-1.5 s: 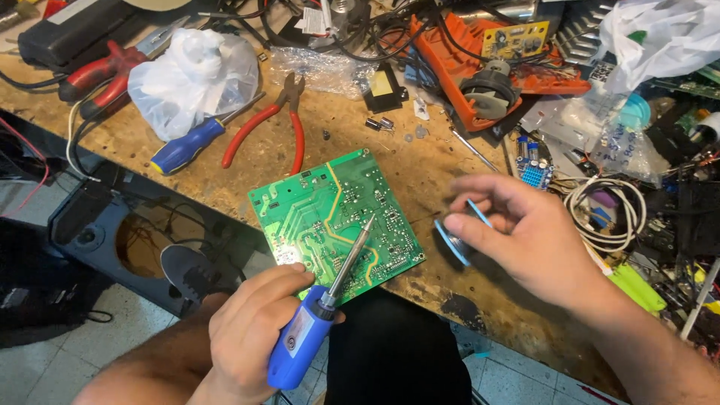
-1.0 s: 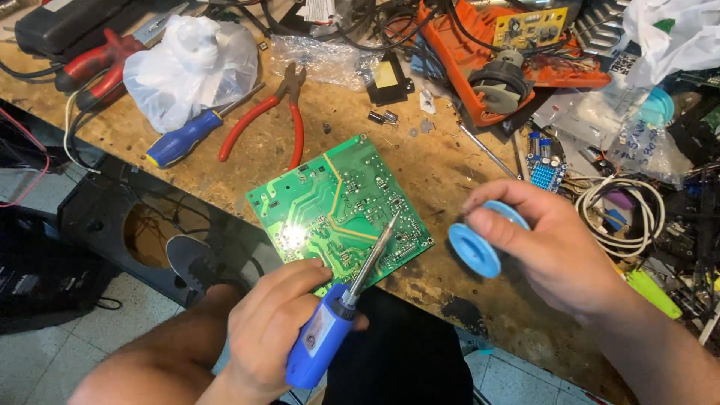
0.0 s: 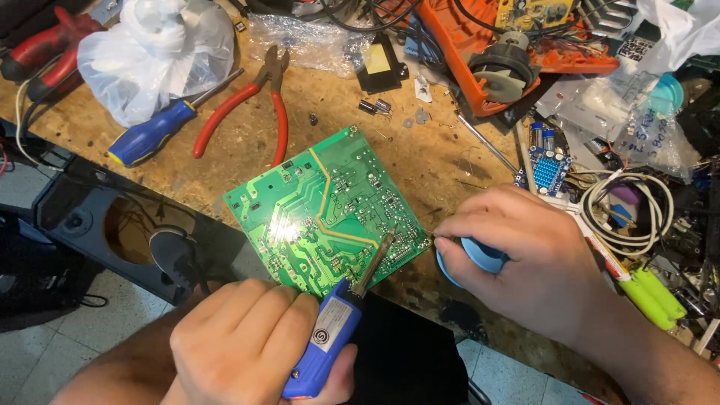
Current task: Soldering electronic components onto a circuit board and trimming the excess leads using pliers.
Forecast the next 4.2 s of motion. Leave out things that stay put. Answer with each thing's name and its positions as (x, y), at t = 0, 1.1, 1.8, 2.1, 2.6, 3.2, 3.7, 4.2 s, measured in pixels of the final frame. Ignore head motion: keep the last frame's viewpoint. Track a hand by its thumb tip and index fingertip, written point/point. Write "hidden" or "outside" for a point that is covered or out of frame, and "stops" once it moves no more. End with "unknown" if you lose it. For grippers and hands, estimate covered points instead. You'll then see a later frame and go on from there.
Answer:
blue soldering iron: (334, 322) (329, 321) (328, 320) (328, 319) (320, 336) (328, 321) (345, 340) (363, 333)
left hand: (354, 347)/(317, 311) (348, 345)/(313, 306) (348, 347)/(313, 306) (349, 345)/(312, 308) (340, 373)/(304, 321) (350, 345)/(314, 306) (372, 370)/(323, 323) (389, 354)/(333, 323)

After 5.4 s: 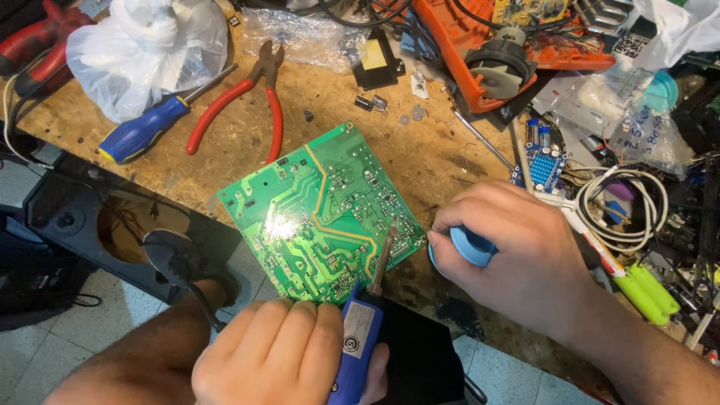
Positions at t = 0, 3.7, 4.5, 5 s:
blue solder spool: (462, 249) hidden (489, 274) (489, 274)
red-handled cutting pliers: (253, 89) (253, 89) outside (255, 226)
left hand: (386, 342)/(332, 315) outside outside (272, 270)/(244, 271)

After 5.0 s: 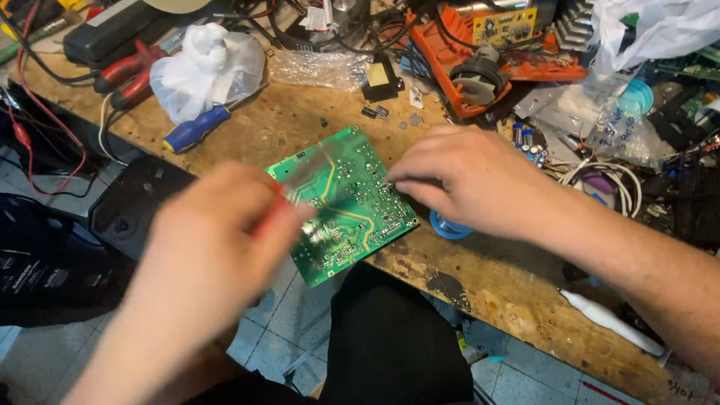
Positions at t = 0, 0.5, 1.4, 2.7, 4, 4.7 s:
red-handled cutting pliers: (281, 194) (344, 211) (345, 212) (362, 202) (374, 195) (369, 197)
left hand: (291, 215)/(271, 218) (354, 232)/(315, 232) (349, 224)/(317, 230) (331, 217)/(326, 225) (334, 203)/(330, 217) (361, 209)/(333, 216)
right hand: (398, 193)/(383, 181) (391, 199)/(390, 193) (391, 187)/(396, 186) (398, 192)/(394, 192) (411, 185)/(404, 189) (406, 184)/(403, 187)

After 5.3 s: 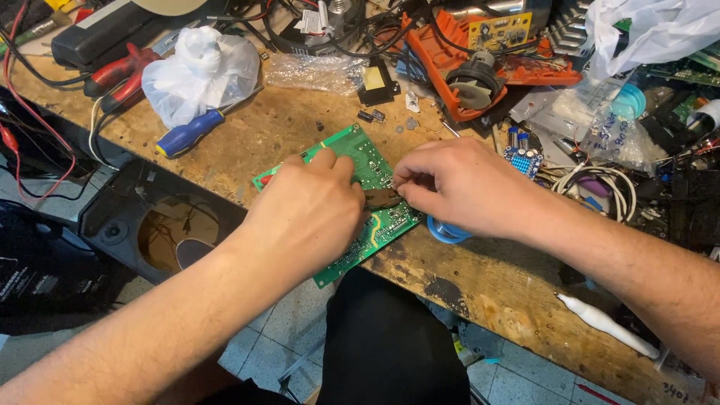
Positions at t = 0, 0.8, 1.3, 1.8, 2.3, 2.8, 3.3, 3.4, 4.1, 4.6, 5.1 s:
red-handled cutting pliers: (369, 199) (367, 198) (367, 199) (221, 130) (248, 127) (223, 137) (223, 137) (223, 137) (223, 137) (192, 128) (212, 393)
small black capacitor: (319, 126) (319, 126) (319, 126) (319, 126) (319, 126) (323, 118) (449, 172) (438, 185) (468, 205) (437, 281) (339, 346)
left hand: (338, 209)/(333, 216) (361, 213)/(335, 219) (339, 214)/(333, 220) (241, 145)/(204, 166) (268, 141)/(232, 141) (184, 127)/(180, 129) (199, 131)/(190, 125) (199, 130)/(192, 126) (207, 126)/(196, 122) (208, 138)/(201, 143) outside
right hand: (403, 187)/(404, 189) (406, 188)/(405, 189) (390, 196)/(391, 197) (430, 156)/(425, 159) (339, 113)/(342, 111) (324, 115)/(320, 110) (449, 182)/(440, 160) (450, 192)/(441, 170) (467, 220)/(466, 200) (437, 299)/(431, 277) (329, 368)/(340, 347)

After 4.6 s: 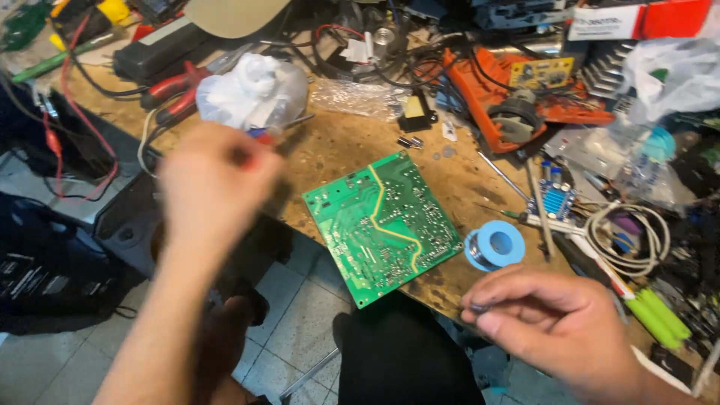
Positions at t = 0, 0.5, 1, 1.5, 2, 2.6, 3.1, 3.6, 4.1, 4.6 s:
red-handled cutting pliers: (254, 146) outside (261, 400) (272, 383) (279, 396) stops
small black capacitor: (479, 308) (380, 368) (348, 373) (320, 378) (307, 314) (309, 332) (306, 338) (306, 336) (303, 337) hidden
left hand: (260, 155)/(252, 159) outside outside/(312, 399) (308, 385)/(319, 388) (307, 400)/(323, 398) (300, 396)/outside (304, 404)/outside (300, 403)/outside (299, 400)/outside (302, 399)/outside
right hand: (481, 326)/(475, 304) (369, 390)/(384, 369) outside/(305, 384) (322, 380)/(319, 377) (311, 313)/(301, 317) (315, 328)/(307, 325) (312, 336)/(304, 334) (309, 338)/(304, 335) (305, 340)/(298, 336) (306, 341)/(299, 339)

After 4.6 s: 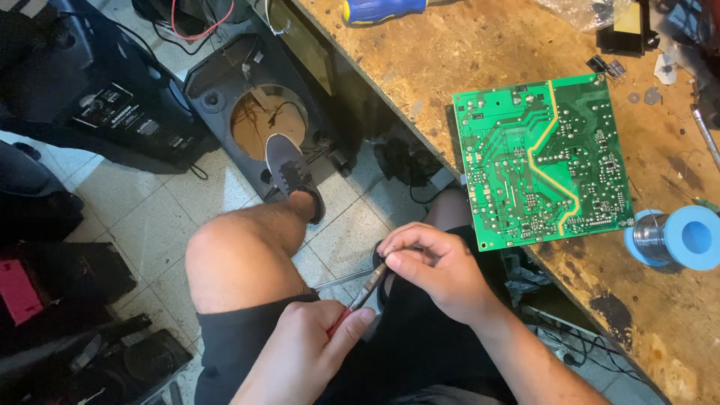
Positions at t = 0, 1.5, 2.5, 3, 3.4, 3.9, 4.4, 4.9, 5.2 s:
red-handled cutting pliers: (352, 307) (346, 292) (347, 286) (346, 301) (345, 293) (359, 292) (582, 185) (579, 187) (589, 167)
left hand: (369, 312)/(335, 349) (365, 310)/(335, 325) (372, 294)/(324, 313) (368, 317)/(333, 329) (364, 311)/(325, 315) (382, 304)/(322, 314) (590, 213)/(509, 201) (604, 220)/(511, 215) (624, 204)/(528, 196)
right hand: (391, 260)/(383, 256) (406, 249)/(397, 257) (405, 250)/(399, 265) (401, 262)/(391, 269) (402, 257)/(410, 287) (429, 266)/(426, 294) outside/(681, 245) outside/(718, 188) outside

